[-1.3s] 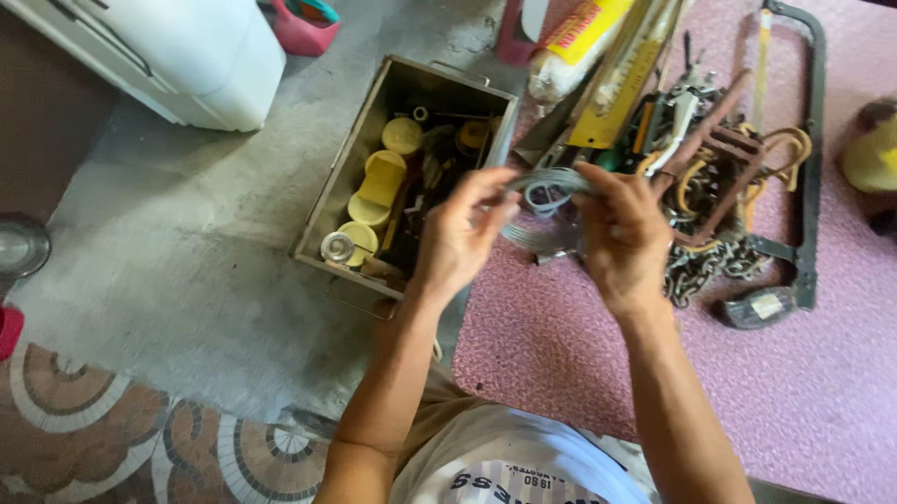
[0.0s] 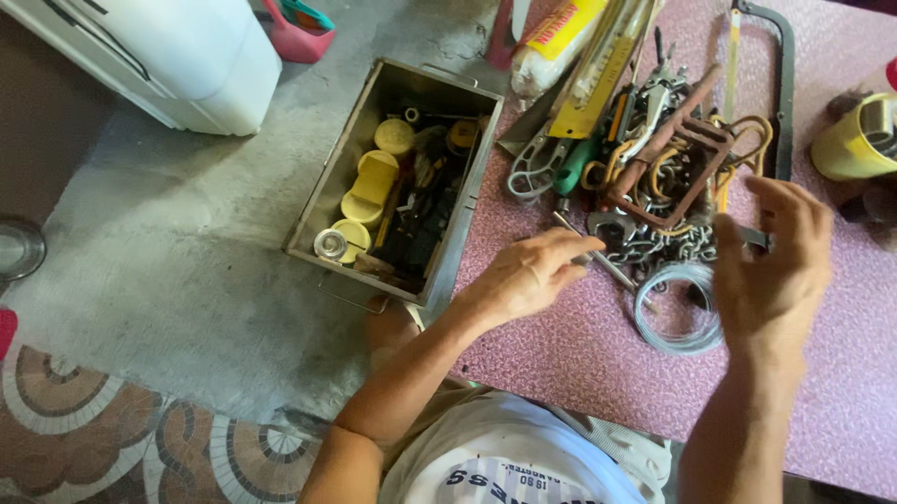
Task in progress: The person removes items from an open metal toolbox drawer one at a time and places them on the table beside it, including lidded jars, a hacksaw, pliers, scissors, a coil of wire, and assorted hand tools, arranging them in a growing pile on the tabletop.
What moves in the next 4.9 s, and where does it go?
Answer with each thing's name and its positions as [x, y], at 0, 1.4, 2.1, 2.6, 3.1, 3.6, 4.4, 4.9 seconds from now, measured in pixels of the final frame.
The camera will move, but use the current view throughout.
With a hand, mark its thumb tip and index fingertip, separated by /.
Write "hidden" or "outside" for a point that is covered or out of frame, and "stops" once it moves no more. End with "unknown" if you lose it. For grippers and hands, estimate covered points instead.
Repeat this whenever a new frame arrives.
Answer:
left hand: [585, 274]/[599, 247] [390, 246]/[391, 246] [392, 241]/[390, 239] [405, 207]/[406, 194] [403, 201]/[416, 203] [390, 248]/[385, 249] [397, 261]/[398, 258] [396, 265]/[395, 265]
right hand: [706, 221]/[737, 182] [405, 236]/[392, 217] [414, 225]/[412, 213] [402, 216]/[412, 183] [411, 219]/[418, 196] [420, 220]/[418, 197] stops

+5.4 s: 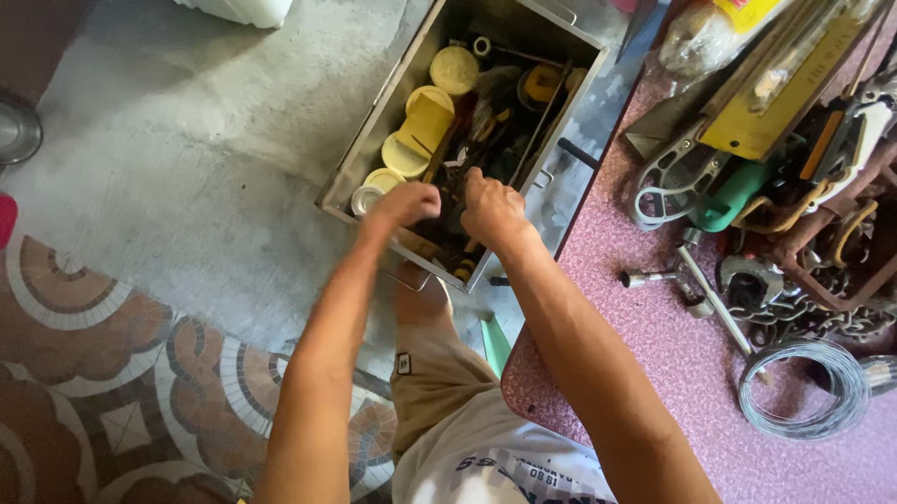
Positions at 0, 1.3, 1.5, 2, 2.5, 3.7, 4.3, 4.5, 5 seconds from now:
wooden-handled knife: hidden [532, 140] [644, 164] outside outside [852, 224] stops
gray wire brush: hidden [511, 187] [601, 197] outside [892, 155] [847, 182] stops
left hand: [436, 212]/[435, 211] [489, 85]/[495, 81] [601, 71]/[607, 70] [862, 146]/[888, 56] [851, 205]/[896, 172] [520, 218]/[509, 202] [401, 213]/[399, 209] [395, 207]/[392, 204] [389, 196]/[385, 188]
right hand: [477, 208]/[478, 185] [520, 205]/[532, 159] [604, 231]/[626, 155] outside [873, 192]/outside [508, 217]/[490, 182] [458, 209]/[443, 183] [465, 209]/[452, 183] [451, 198]/[432, 175]

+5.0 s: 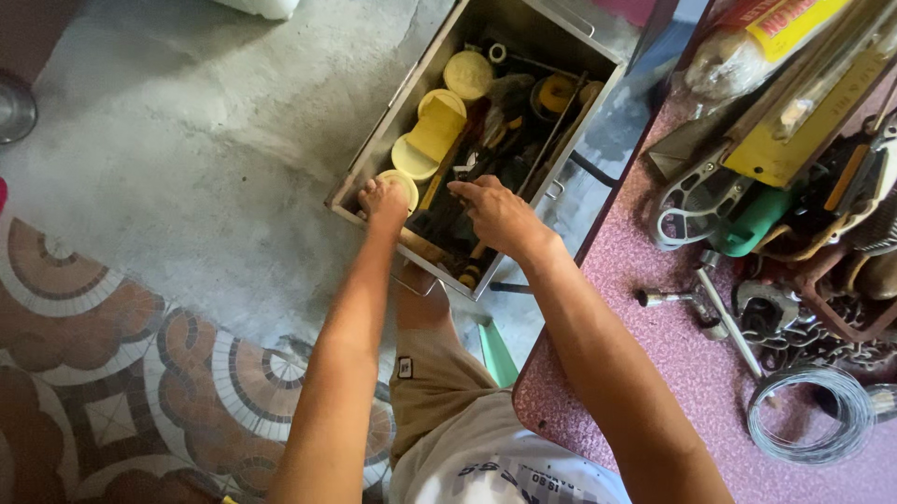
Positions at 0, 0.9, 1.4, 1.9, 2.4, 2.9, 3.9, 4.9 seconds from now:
round metal sink strainer: [376, 197] [453, 219] [478, 208] [480, 208] [472, 205] [468, 208] stops
left hand: [396, 196]/[392, 188] [438, 202]/[438, 199] [469, 220]/[469, 207] [419, 189]/[420, 190] [387, 189]/[382, 190] [384, 190]/[373, 196] [390, 189]/[370, 196] [391, 186]/[356, 181]
right hand: [469, 208]/[450, 183] [479, 217]/[460, 181] [476, 209]/[486, 171] [486, 207]/[490, 185] [485, 206]/[474, 182] [483, 206]/[468, 180] stops

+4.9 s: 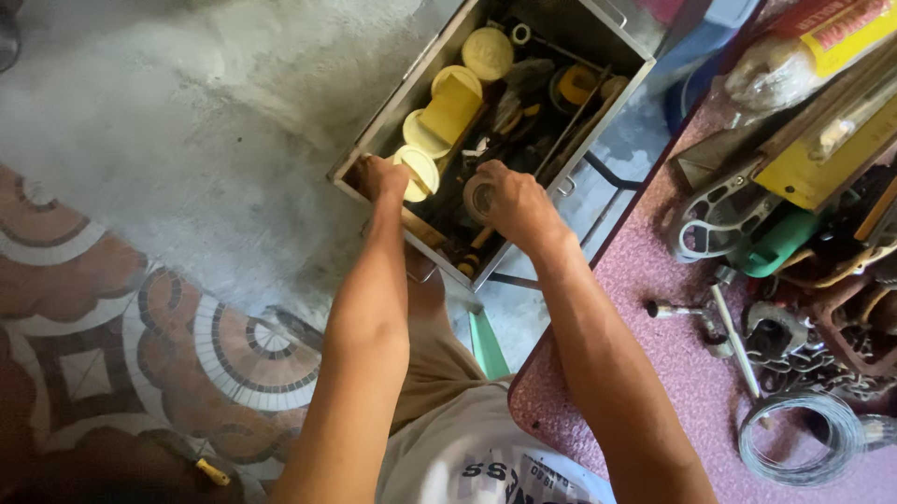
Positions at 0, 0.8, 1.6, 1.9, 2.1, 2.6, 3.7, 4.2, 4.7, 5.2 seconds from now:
round metal sink strainer: [481, 197] [504, 174] outside outside outside outside stops
yellow jar with striped lid: [413, 174] [444, 148] [791, 253] outside outside outside outside outside stops
left hand: [400, 164]/[364, 155] [432, 149]/[406, 138] [805, 255]/[746, 182] outside outside outside outside outside [866, 386]/outside [665, 257]/[687, 237]
right hand: [486, 202]/[483, 167] [534, 185]/[527, 136] outside outside outside outside outside outside [880, 409]/outside [667, 289]/[703, 236]

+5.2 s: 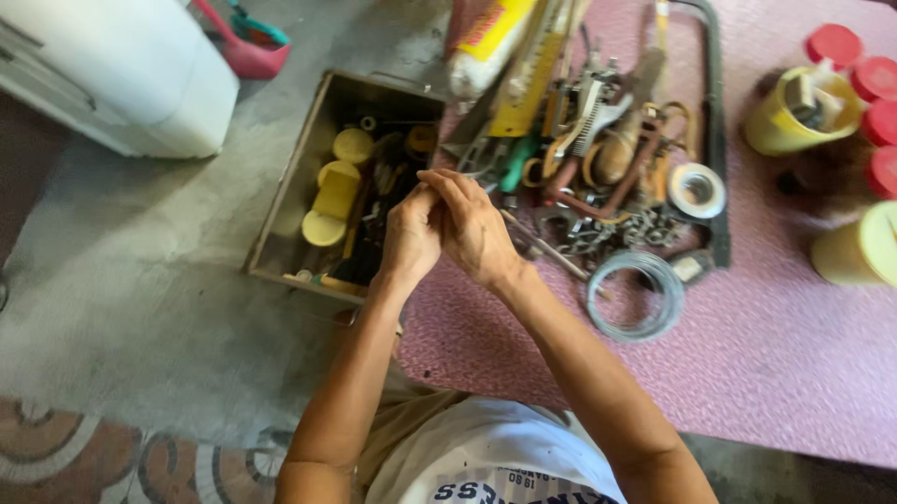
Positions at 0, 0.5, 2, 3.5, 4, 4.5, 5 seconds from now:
large black-handled tin snips: hidden hidden hidden [363, 198] [343, 127] [419, 128] [605, 147]
left hand: [444, 202]/[448, 184] [357, 206]/[366, 200] [374, 251]/[370, 246] [379, 211]/[362, 203] [360, 169]/[346, 167] [417, 156]/[421, 125] [589, 183]/[588, 119]
right hand: [438, 216]/[424, 172] [373, 208]/[352, 185] [377, 198]/[366, 177] [371, 199]/[371, 173] [355, 154]/[349, 114] [434, 160]/[441, 97] [596, 190]/[634, 134]

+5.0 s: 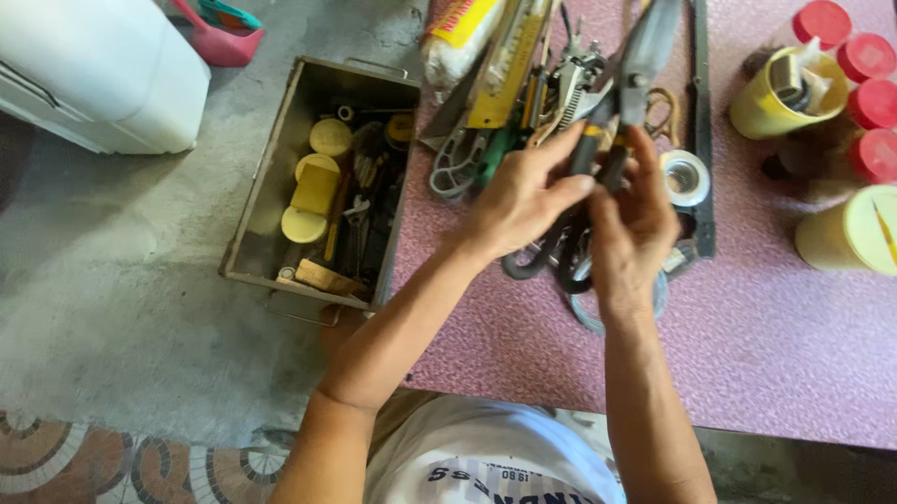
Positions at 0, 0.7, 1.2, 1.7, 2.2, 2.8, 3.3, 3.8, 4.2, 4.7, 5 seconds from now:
large black-handled tin snips: [605, 143] [686, 183] [686, 191] [672, 182] [637, 210] stops
left hand: [589, 180]/[586, 113] [674, 238]/[692, 194] [663, 253]/[683, 212] [645, 252]/[672, 223] [605, 272]/[629, 242] [459, 244]/[475, 223] [357, 213]/[365, 198] [374, 252]/[374, 246] [372, 247]/[369, 243] stops
right hand: [596, 188]/[636, 128] [686, 200]/[722, 153] [680, 196]/[692, 163] [672, 183]/[697, 147] [683, 181]/[684, 144] [453, 194]/[432, 169] [371, 177]/[355, 155] [370, 192]/[360, 175] [370, 187]/[364, 165] stops

